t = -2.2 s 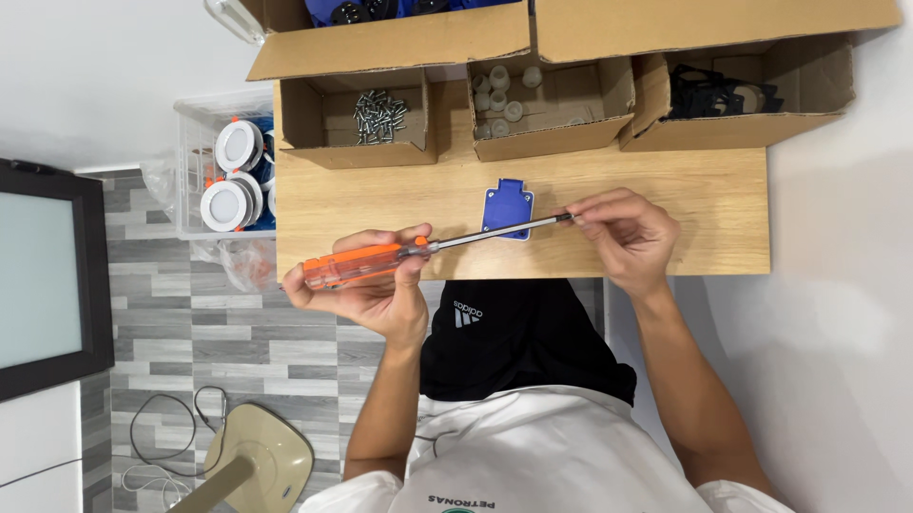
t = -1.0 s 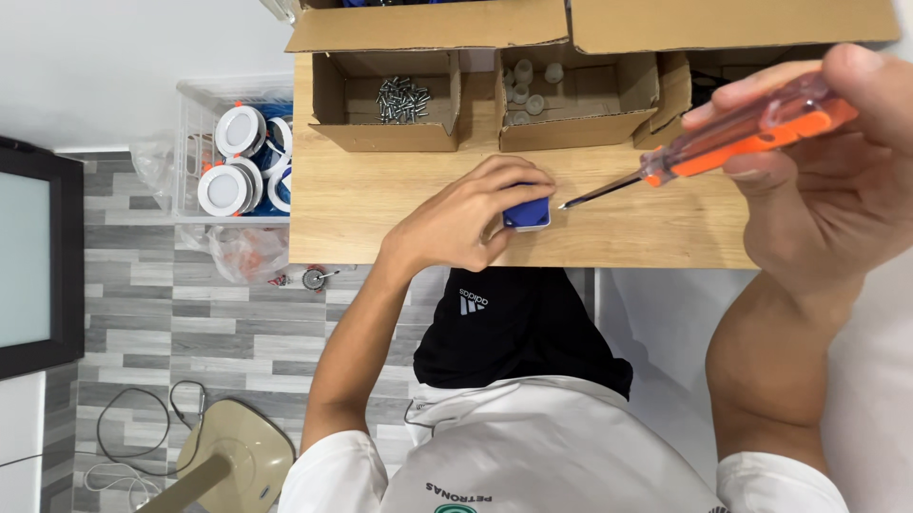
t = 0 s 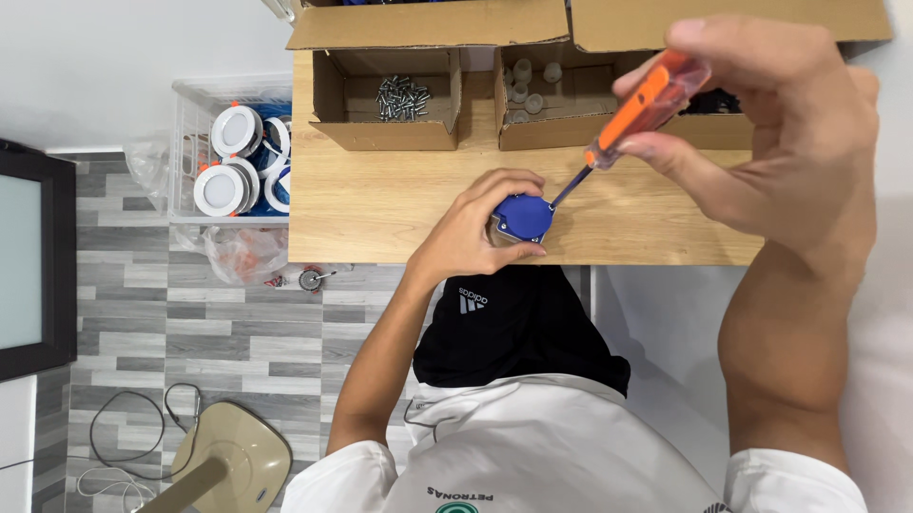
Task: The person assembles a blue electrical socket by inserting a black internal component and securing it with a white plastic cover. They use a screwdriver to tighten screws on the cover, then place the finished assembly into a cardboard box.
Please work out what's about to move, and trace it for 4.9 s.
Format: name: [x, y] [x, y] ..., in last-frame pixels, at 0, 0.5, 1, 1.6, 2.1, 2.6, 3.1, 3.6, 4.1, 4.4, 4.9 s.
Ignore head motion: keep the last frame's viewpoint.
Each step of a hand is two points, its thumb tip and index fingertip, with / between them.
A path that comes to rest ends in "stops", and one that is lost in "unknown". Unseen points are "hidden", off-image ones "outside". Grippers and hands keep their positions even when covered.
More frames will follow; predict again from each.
orange-handled screwdriver: [625, 125] [625, 134] [626, 135] [627, 149] [621, 159] [631, 169] [623, 160] [629, 162] [624, 161] stops
right hand: [621, 145]/[688, 36] [587, 148]/[631, 55] [568, 153]/[640, 66] [600, 167]/[643, 79] [550, 178]/[627, 103] [636, 183]/[630, 118] [542, 187]/[627, 130] [613, 189]/[627, 107] [555, 227]/[628, 115] [646, 177]/[617, 108] [555, 203]/[621, 105]

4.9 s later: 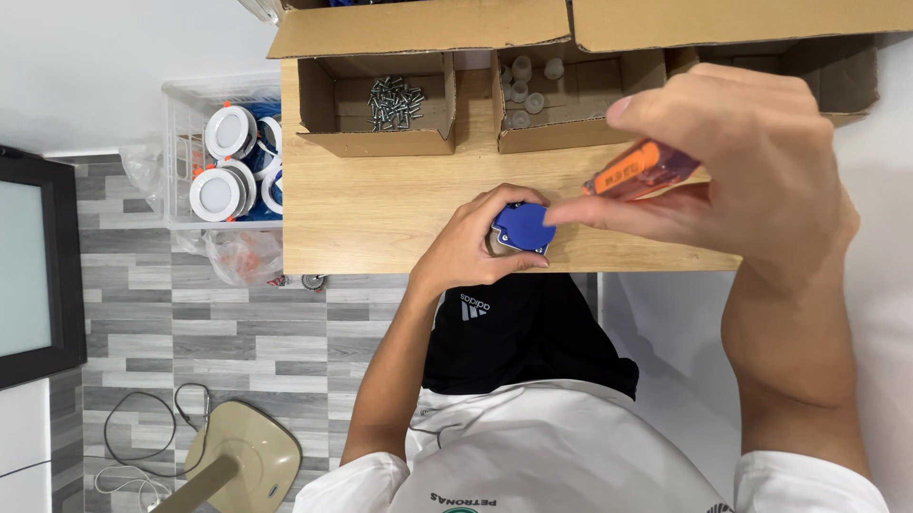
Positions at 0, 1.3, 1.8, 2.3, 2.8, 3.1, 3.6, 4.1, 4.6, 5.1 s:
orange-handled screwdriver: [622, 175] [621, 170] [610, 176] [612, 178] [599, 181] [608, 184] [596, 179] [591, 152] [612, 174] [633, 185]
right hand: [553, 219]/[625, 115] [626, 195]/[618, 102] [558, 204]/[602, 123] [595, 216]/[603, 134] [619, 180]/[584, 133] [618, 183]/[606, 134] [591, 172]/[612, 122] [560, 185]/[564, 135] [599, 190]/[605, 158] [603, 193]/[607, 172]

